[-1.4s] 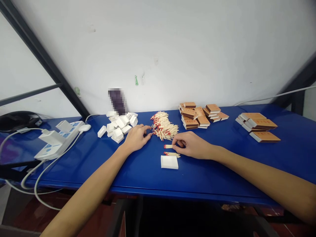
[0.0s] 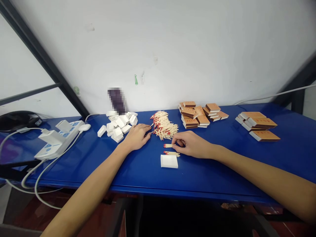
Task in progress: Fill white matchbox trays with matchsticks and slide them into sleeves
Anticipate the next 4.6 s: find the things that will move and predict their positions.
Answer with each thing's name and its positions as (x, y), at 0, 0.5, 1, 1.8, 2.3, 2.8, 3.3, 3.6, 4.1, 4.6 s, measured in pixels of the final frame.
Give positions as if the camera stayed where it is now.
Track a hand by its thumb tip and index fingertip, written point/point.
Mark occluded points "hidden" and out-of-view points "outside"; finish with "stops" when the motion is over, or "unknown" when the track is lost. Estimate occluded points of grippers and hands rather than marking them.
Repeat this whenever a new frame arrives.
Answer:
left hand: (151, 133)/(152, 129) (145, 138)/(146, 139) (139, 123)/(140, 127) (141, 134)/(146, 132) (145, 137)/(151, 135) (143, 137)/(150, 138) (148, 141)/(151, 135) (146, 138)/(150, 138) (149, 141)/(151, 143) (142, 143)/(140, 142)

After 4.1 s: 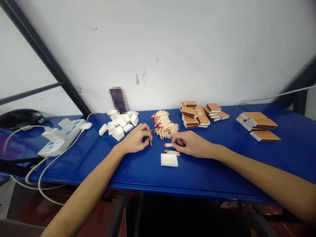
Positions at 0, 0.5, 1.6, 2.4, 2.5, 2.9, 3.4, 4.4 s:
few red-tipped matchsticks: (150, 132) (148, 133) (148, 134) (149, 134) (148, 134) (148, 134) (148, 134) (167, 139)
left hand: (149, 140)/(152, 141) (143, 142)/(141, 140) (147, 137)/(147, 130) (146, 137)/(154, 131) (146, 138)/(154, 131) (146, 137)/(154, 130) (145, 138)/(151, 133) (164, 142)/(164, 140)

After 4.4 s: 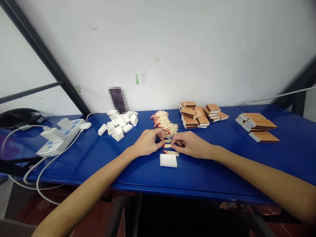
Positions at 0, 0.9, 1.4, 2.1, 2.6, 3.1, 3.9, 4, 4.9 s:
left hand: (163, 142)/(164, 140) (157, 144)/(164, 141) (158, 144)/(164, 142) (165, 152)/(167, 145) (170, 173)/(166, 147) (172, 171)/(166, 150) (171, 171)/(165, 152) (171, 169)/(165, 152) (153, 128)/(155, 128)
right hand: (172, 146)/(175, 149) (173, 146)/(174, 148) (173, 144)/(170, 143) (172, 147)/(171, 147) (177, 156)/(173, 149) (174, 154)/(174, 150) (172, 154)/(174, 152) (171, 153)/(174, 153) (175, 134)/(174, 134)

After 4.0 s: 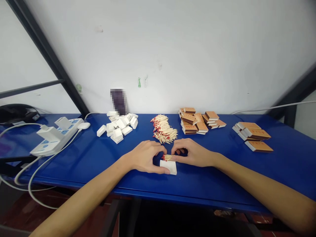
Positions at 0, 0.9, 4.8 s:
left hand: (170, 174)/(165, 157) (153, 132)/(155, 132) (157, 140)/(160, 140)
right hand: (171, 158)/(173, 158) (174, 139)/(174, 139) unknown

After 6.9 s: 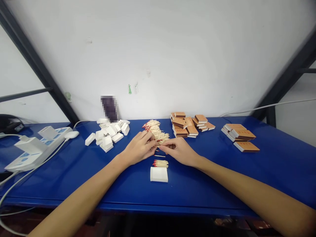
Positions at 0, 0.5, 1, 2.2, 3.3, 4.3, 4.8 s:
pair of red-tipped matchsticks: (159, 146) (159, 147) (160, 151) (159, 153) stops
left hand: (155, 146)/(155, 145) (156, 148)/(156, 147) (152, 146)/(152, 146) (152, 150)/(159, 151) (140, 142)/(143, 143) (142, 147)/(146, 145) (142, 144)/(143, 144)
right hand: (160, 147)/(162, 155) (161, 149)/(163, 155) (163, 152)/(165, 157) stops

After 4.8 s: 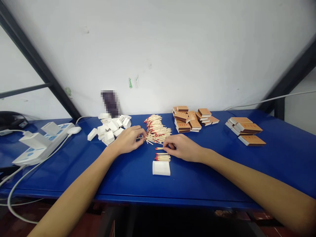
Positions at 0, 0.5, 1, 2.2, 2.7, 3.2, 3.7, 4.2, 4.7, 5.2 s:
single matchstick: hidden hidden (145, 136) (152, 134) (158, 144) (159, 146) (160, 148) hidden hidden hidden
left hand: (143, 138)/(144, 138) (144, 137)/(147, 135) (144, 137)/(147, 137) (149, 136)/(153, 134) (155, 145)/(157, 147) (154, 147)/(158, 147) (152, 147)/(159, 148) (139, 134)/(144, 134) (137, 139)/(140, 137) (140, 138)/(143, 136)

